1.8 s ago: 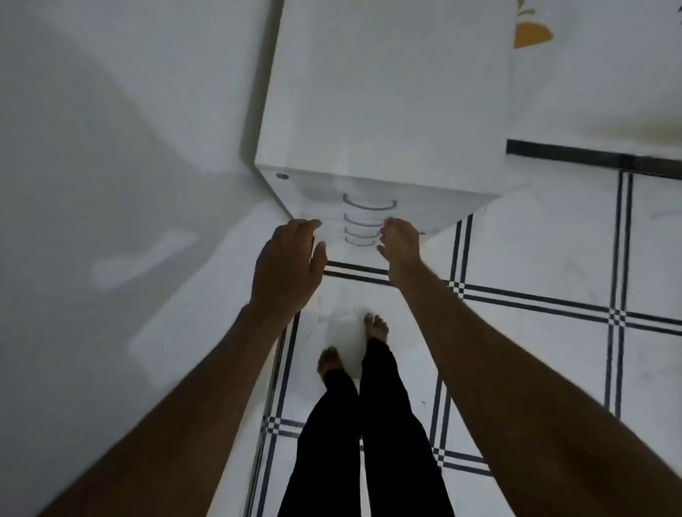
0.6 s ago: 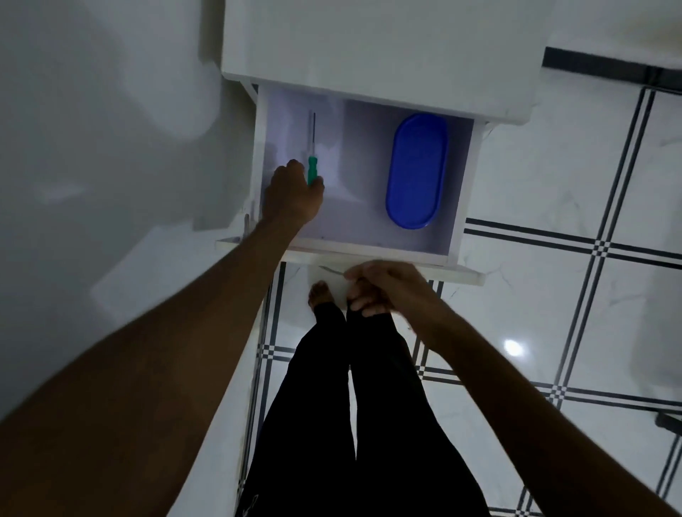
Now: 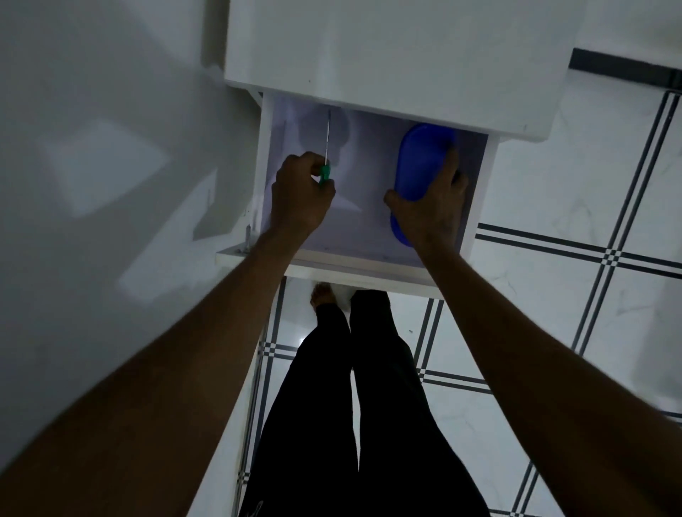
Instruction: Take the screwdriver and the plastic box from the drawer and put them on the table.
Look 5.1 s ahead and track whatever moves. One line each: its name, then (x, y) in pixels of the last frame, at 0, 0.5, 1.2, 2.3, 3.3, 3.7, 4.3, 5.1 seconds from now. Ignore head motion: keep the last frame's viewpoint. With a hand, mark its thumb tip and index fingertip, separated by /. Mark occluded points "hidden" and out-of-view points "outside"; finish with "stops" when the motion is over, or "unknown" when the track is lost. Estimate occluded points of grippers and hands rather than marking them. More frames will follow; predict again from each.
white drawer: (368, 194) (368, 194) (373, 193) (411, 170) hidden hidden hidden hidden
green-handled screwdriver: (326, 163) (244, 296) (278, 280) (383, 222) outside outside outside outside
plastic box with blue lid: (422, 181) (371, 347) (371, 309) (484, 257) outside outside outside outside
left hand: (329, 180)/(323, 162) (253, 313)/(249, 292) (289, 294)/(276, 271) (388, 250)/(378, 202) outside outside outside outside
right hand: (387, 193)/(451, 148) (341, 376)/(401, 293) (345, 327)/(410, 253) (445, 271)/(551, 188) outside outside outside outside

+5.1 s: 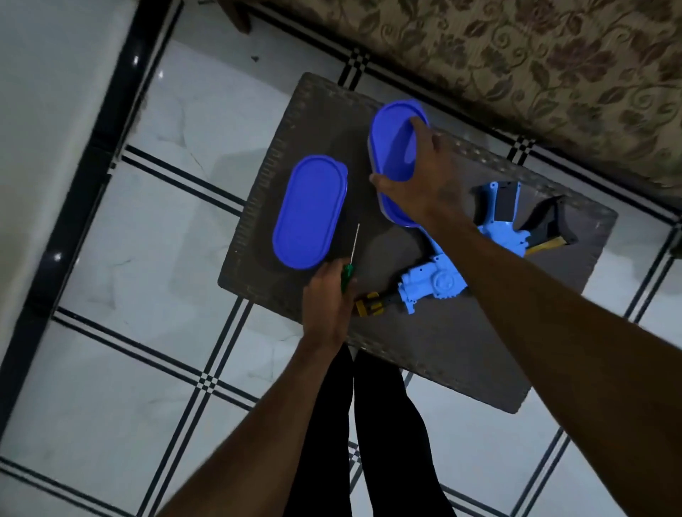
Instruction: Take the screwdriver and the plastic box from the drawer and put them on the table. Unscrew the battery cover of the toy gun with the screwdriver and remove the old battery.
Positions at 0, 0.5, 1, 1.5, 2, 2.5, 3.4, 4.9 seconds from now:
plastic box with blue lid: (310, 211) (310, 211) (310, 211) (310, 211) (310, 211) (310, 211) (310, 211) (324, 214)
left hand: (355, 280)/(349, 261) (348, 296)/(339, 277) (432, 360)/(422, 331) outside/(652, 445) (669, 422)/(603, 406) outside outside/(659, 309) (472, 221)/(478, 277)
right hand: (373, 175)/(416, 121) (382, 178)/(421, 136) (563, 281)/(560, 243) outside outside outside (473, 225)/(412, 256) (362, 213)/(330, 230)

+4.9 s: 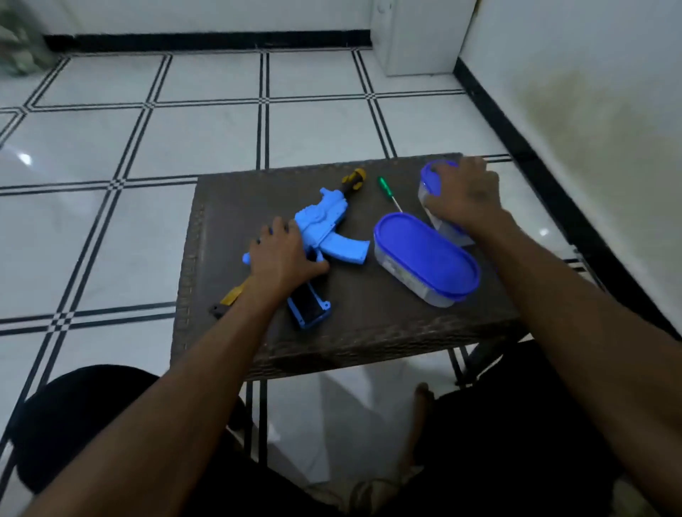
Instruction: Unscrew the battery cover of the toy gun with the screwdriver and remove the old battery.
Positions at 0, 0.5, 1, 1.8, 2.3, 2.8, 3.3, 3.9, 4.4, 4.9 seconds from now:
green-handled screwdriver: (391, 196) (391, 196) (391, 196) (391, 196) (383, 183) (375, 170) (343, 217) (340, 246) (336, 250) (335, 251)
plastic box with blue lid: (424, 259) (424, 259) (421, 261) (475, 256) (490, 254) stops
plastic box with blue lid: (445, 200) (431, 179) stops
blue toy gun: (311, 229) (292, 218) (291, 216) (285, 222) (310, 216) (309, 213) (309, 219) stops
left hand: (328, 264)/(294, 226) (307, 249)/(273, 205) (310, 241)/(276, 204) (294, 253)/(250, 223) (298, 221)/(276, 212) (298, 225)/(282, 203) (317, 250)/(287, 217) (322, 271)/(284, 216) stops
right hand: (427, 196)/(439, 172) (419, 184)/(433, 159) (382, 255)/(394, 206) (449, 225)/(501, 206) (389, 185)/(386, 184) (391, 176)/(383, 162) (340, 221)/(337, 174) (334, 251)/(330, 207) (322, 238)/(321, 226) (319, 243)/(319, 232)

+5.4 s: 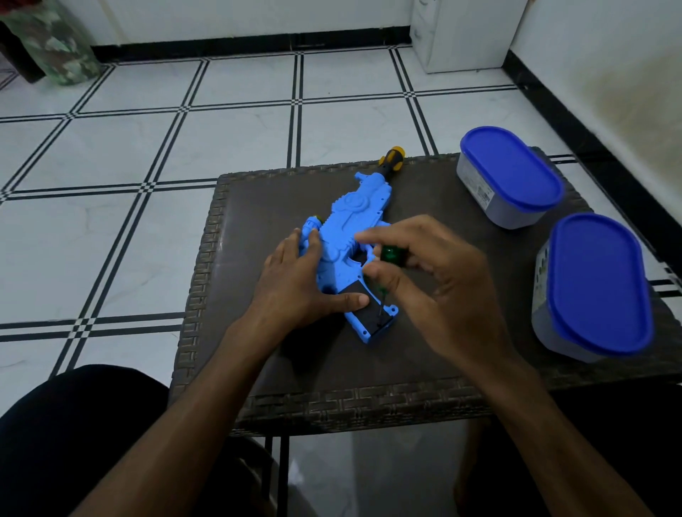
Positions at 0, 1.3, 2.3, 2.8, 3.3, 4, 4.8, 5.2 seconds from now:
right hand: (367, 265)/(361, 235) (373, 260)/(367, 230) (388, 260)/(371, 244) (375, 272)/(362, 263) (369, 270)/(361, 254) (388, 260)/(383, 233) (391, 263)/(379, 239) (393, 266)/(377, 245)

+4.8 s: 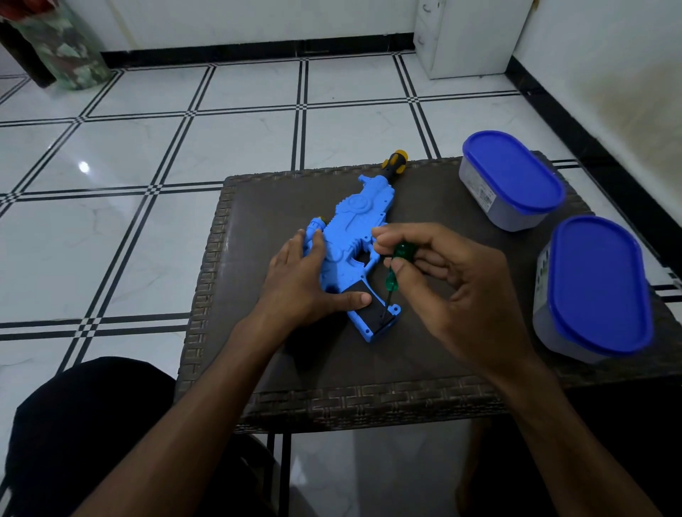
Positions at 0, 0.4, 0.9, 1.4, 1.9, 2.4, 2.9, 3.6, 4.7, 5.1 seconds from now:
green-handled screwdriver: (393, 277) (394, 278) (381, 278) (390, 273) (388, 274) (397, 279) (398, 278) (467, 237) (463, 290) (452, 291)
right hand: (394, 261)/(382, 238) (396, 265)/(380, 244) (374, 269)/(354, 252) (369, 271)/(365, 255) (380, 268)/(373, 231) (397, 266)/(374, 239) (394, 268)/(386, 239) (476, 224)/(476, 196) (469, 299)/(450, 294) (440, 318)/(421, 313)

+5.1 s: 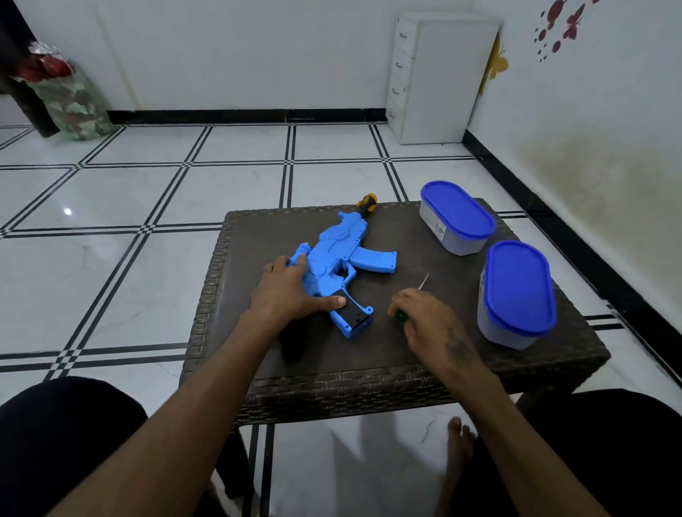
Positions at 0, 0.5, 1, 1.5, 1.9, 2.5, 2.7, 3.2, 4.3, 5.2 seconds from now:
green-handled screwdriver: (413, 296) (394, 290) (391, 282) (391, 282) (391, 282) (391, 282) (391, 282) (391, 285) (343, 273) (382, 294)
blue toy gun: (331, 256) (326, 255) (311, 253) (310, 251) (312, 251) (313, 254) (310, 254) (303, 257) (296, 248) (298, 250)
black battery cover: (350, 312) (350, 312) (332, 301) (328, 297) (334, 305) (365, 284) stops
left hand: (344, 301)/(303, 253) (343, 300)/(303, 256) (316, 281)/(289, 255) (311, 280)/(288, 251) (311, 281)/(290, 258) (305, 287)/(283, 259) (301, 292)/(281, 259) (291, 294)/(263, 292) (318, 305)/(324, 284) (316, 313)/(323, 292)
right hand: (405, 318)/(390, 314) (405, 309)/(379, 300) (334, 288)/(339, 296) (319, 289)/(339, 296) (325, 301)/(334, 295) (365, 289)/(360, 275) (358, 291)/(357, 283) (395, 301)/(403, 287) (343, 257)/(346, 254) (401, 290)/(398, 286)

